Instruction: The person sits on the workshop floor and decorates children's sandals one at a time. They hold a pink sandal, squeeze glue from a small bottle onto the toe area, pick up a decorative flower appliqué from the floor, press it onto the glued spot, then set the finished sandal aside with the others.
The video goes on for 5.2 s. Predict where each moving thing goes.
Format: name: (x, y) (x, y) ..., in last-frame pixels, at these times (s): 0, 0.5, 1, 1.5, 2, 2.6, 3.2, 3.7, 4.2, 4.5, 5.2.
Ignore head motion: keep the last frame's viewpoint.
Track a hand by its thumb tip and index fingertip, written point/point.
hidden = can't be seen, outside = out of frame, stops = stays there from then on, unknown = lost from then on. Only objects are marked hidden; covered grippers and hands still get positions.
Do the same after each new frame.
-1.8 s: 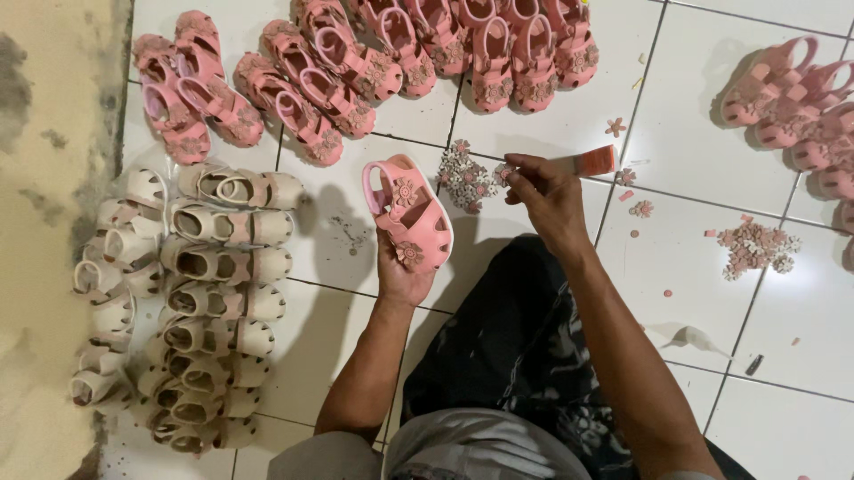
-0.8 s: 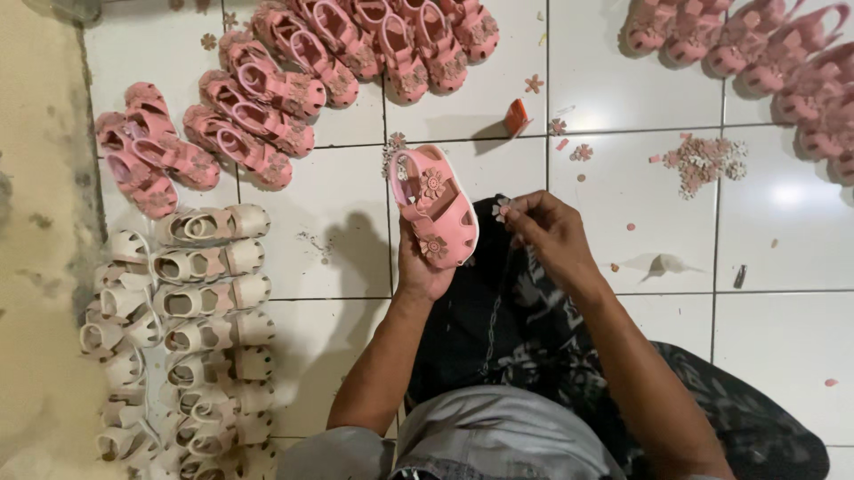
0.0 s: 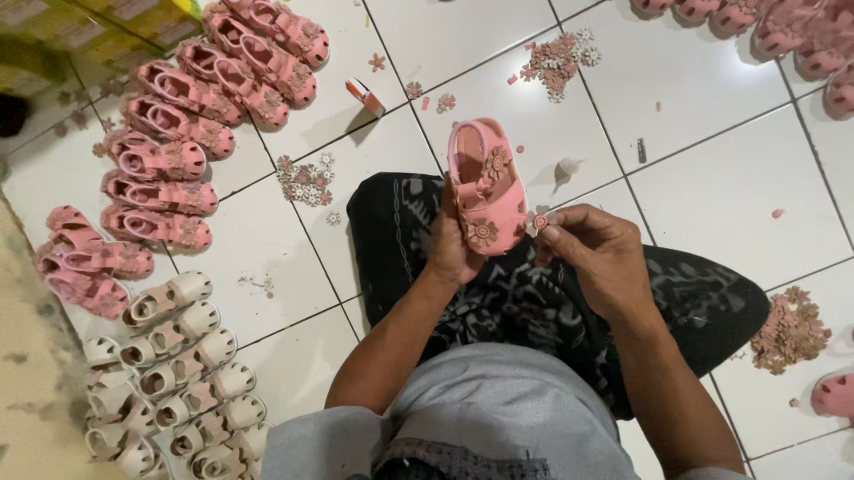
pink sandal with several flowers: (487, 187) (508, 188) (515, 196) (519, 200) (523, 210) (536, 237) (533, 252) (529, 242) (511, 200) (513, 200) (526, 236)
pink and grey flower appliqué: (539, 223) (552, 229) (552, 237) (559, 242) (553, 251) (554, 278) (533, 284) (545, 273) (537, 237) (546, 233) (537, 270)
left hand: (450, 182)/(491, 167) (472, 177)/(515, 168) (486, 180)/(529, 179) (495, 185)/(536, 183) (509, 187)/(548, 195) (544, 204)/(565, 228) (553, 223)/(560, 247) (537, 215)/(566, 241) (496, 190)/(537, 183) (492, 187)/(547, 189) (524, 204)/(561, 228)
right hand: (548, 230)/(543, 226) (564, 236)/(561, 232) (563, 245)/(563, 240) (568, 246)/(570, 244) (574, 268)/(571, 257) (562, 285)/(561, 273) (539, 289)/(541, 297) (550, 280)/(539, 278) (560, 274)/(571, 233) (571, 266)/(587, 227) (543, 273)/(539, 266)

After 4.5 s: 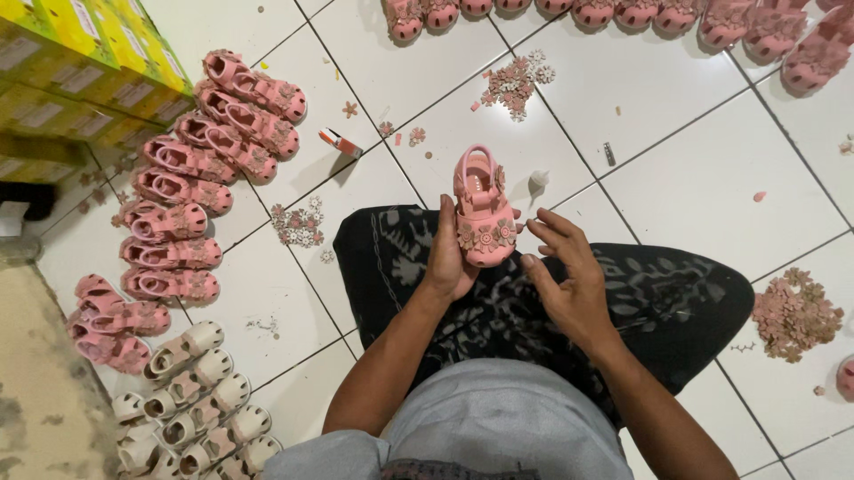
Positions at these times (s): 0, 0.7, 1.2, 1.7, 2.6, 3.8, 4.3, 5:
pink sandal with several flowers: (484, 208) (503, 240) (497, 227) (490, 241) (548, 209) outside stops
pink and grey flower appliqué: (503, 233) (499, 270) hidden hidden hidden hidden hidden hidden
left hand: (442, 197)/(499, 192) (477, 208)/(521, 227) (471, 216)/(501, 208) (465, 205)/(505, 208) (487, 173)/(507, 176) (490, 149)/(465, 124) (459, 132)/(460, 123) (329, 262)/(314, 240)
right hand: (523, 261)/(530, 221) (503, 272)/(502, 266) (516, 251)/(522, 220) (505, 269)/(512, 236) (554, 216)/(564, 202) outside (671, 170)/(668, 162) (571, 211)/(573, 196)

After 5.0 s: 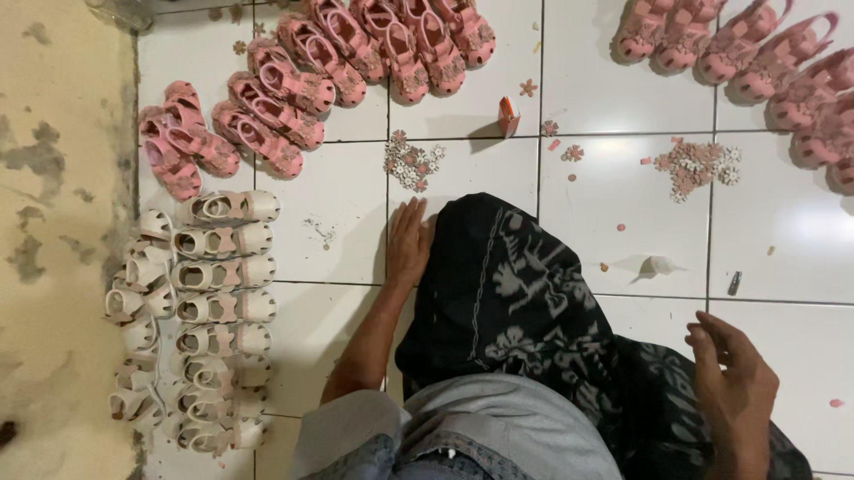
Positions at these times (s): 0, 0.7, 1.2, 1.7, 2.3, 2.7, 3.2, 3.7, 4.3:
plain-toed pink sandal: outside outside outside outside outside outside (834, 440) (740, 393) (704, 338)
left hand: (424, 223)/(423, 194) (503, 196)/(501, 181) (597, 283)/(605, 289) (554, 279)/(563, 280) (611, 301)/(589, 312) (663, 351)/(647, 354) outside (768, 385)/(738, 383) (717, 341)/(688, 359)
right hand: (699, 332)/(705, 318) (650, 337)/(657, 354) (578, 345)/(606, 311) (619, 350)/(601, 322) outside outside outside (852, 424)/outside (690, 376)/(713, 377)

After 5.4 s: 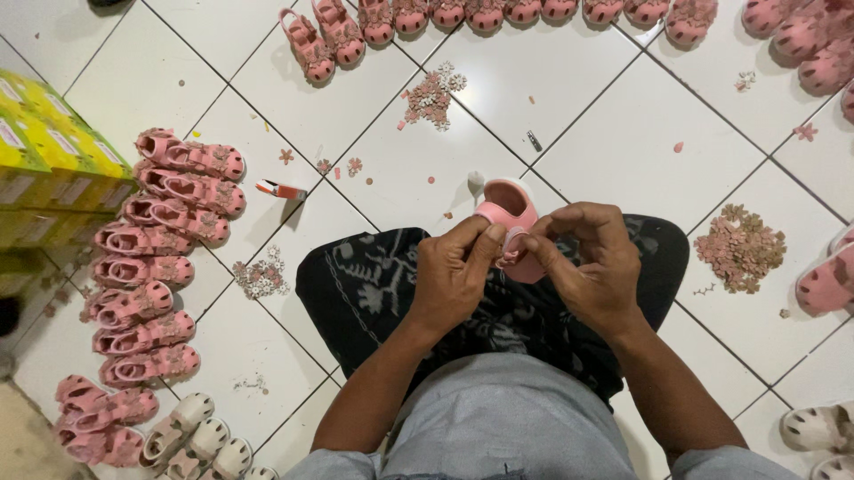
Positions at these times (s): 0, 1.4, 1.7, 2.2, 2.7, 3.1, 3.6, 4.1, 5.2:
plain-toed pink sandal: (512, 228) (487, 258) (480, 279) (437, 248) (405, 221) (412, 202) (421, 198) (420, 200) (425, 203)
small white glue bottle: (475, 183) (475, 183) (475, 183) (475, 183) (481, 184) (521, 214) (528, 249) (513, 252) (518, 260)
left hand: (500, 226)/(503, 243) (482, 247)/(484, 232) (457, 295)/(454, 241) (388, 225)/(442, 218) (374, 207)/(423, 200) (382, 190)/(431, 181) (385, 186)/(439, 177) (385, 188)/(432, 172) (391, 193)/(436, 176)
right hand: (531, 244)/(558, 217) (488, 277)/(490, 242) (489, 294)/(490, 252) (485, 223)/(497, 194) (469, 183)/(482, 173) (523, 223)/(521, 210) (531, 257)/(539, 237) (516, 258)/(522, 237) (520, 261)/(526, 245)

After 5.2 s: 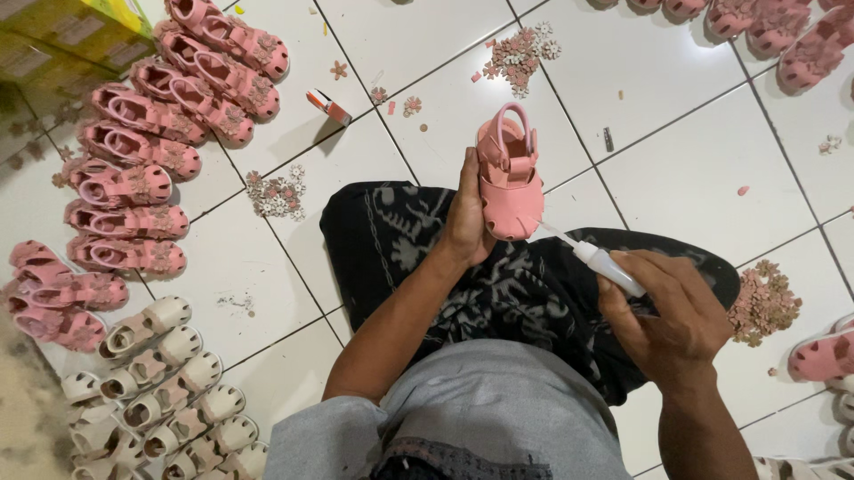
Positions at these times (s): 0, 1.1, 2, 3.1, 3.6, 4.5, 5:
plain-toed pink sandal: (510, 175) (505, 174) (485, 173) (642, 255) (672, 293) (657, 274) (635, 246)
small white glue bottle: (606, 267) (599, 261) (566, 165) (543, 164) stops
dusty pink flower appliqué: hidden hidden hidden hidden hidden (737, 342) (726, 293)
left hand: (469, 151)/(519, 148) (463, 150)/(516, 148) (444, 148)/(500, 153) (649, 215)/(673, 249) (689, 255)/(700, 289) (666, 234)/(688, 268) (631, 204)/(667, 234)
right hand: (601, 268)/(619, 254) (593, 265)/(612, 248) (559, 169)/(572, 160) (703, 340)/(710, 337) (758, 348)/(773, 352) (749, 347)/(742, 336) (734, 306)/(735, 291)

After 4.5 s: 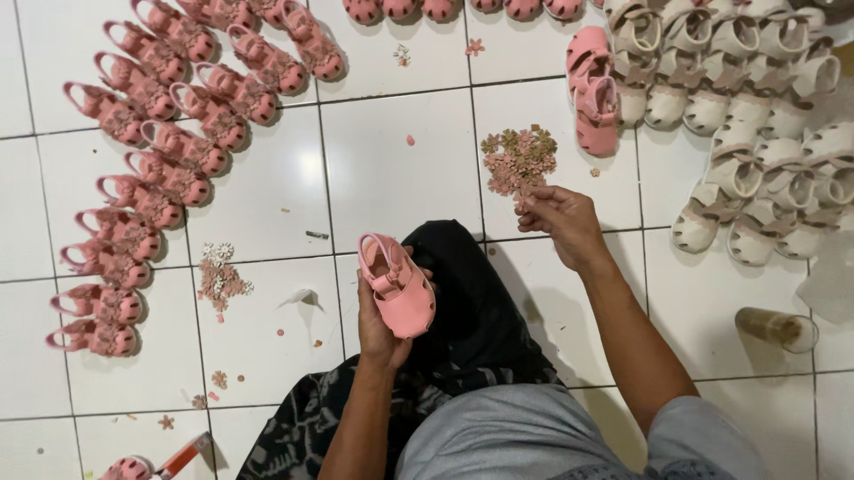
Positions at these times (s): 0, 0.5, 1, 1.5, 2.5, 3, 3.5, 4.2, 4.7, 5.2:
plain-toed pink sandal: (396, 285) (355, 304) (333, 313) (324, 324) (322, 334) (330, 338) (354, 341) (350, 340) (344, 333) (348, 343)
dusty pink flower appliqué: (523, 201) (437, 236) (389, 335) (356, 362) (353, 353) (348, 371) (369, 382) (365, 379) (362, 370) (361, 384)
left hand: (360, 269)/(407, 252) (313, 298)/(358, 271) (289, 323)/(328, 288) (280, 342)/(321, 301) (275, 357)/(317, 311) (292, 336)/(334, 301) (312, 332)/(362, 309) (304, 325)/(354, 301) stops
right hand: (529, 197)/(523, 192) (448, 239)/(441, 225) (396, 331)/(395, 323) (365, 362)/(368, 355) (355, 351)/(362, 348) (358, 363)/(336, 334) (362, 389)/(364, 382) (362, 380)/(366, 376) (359, 374)/(356, 367) (357, 390)/(366, 382)

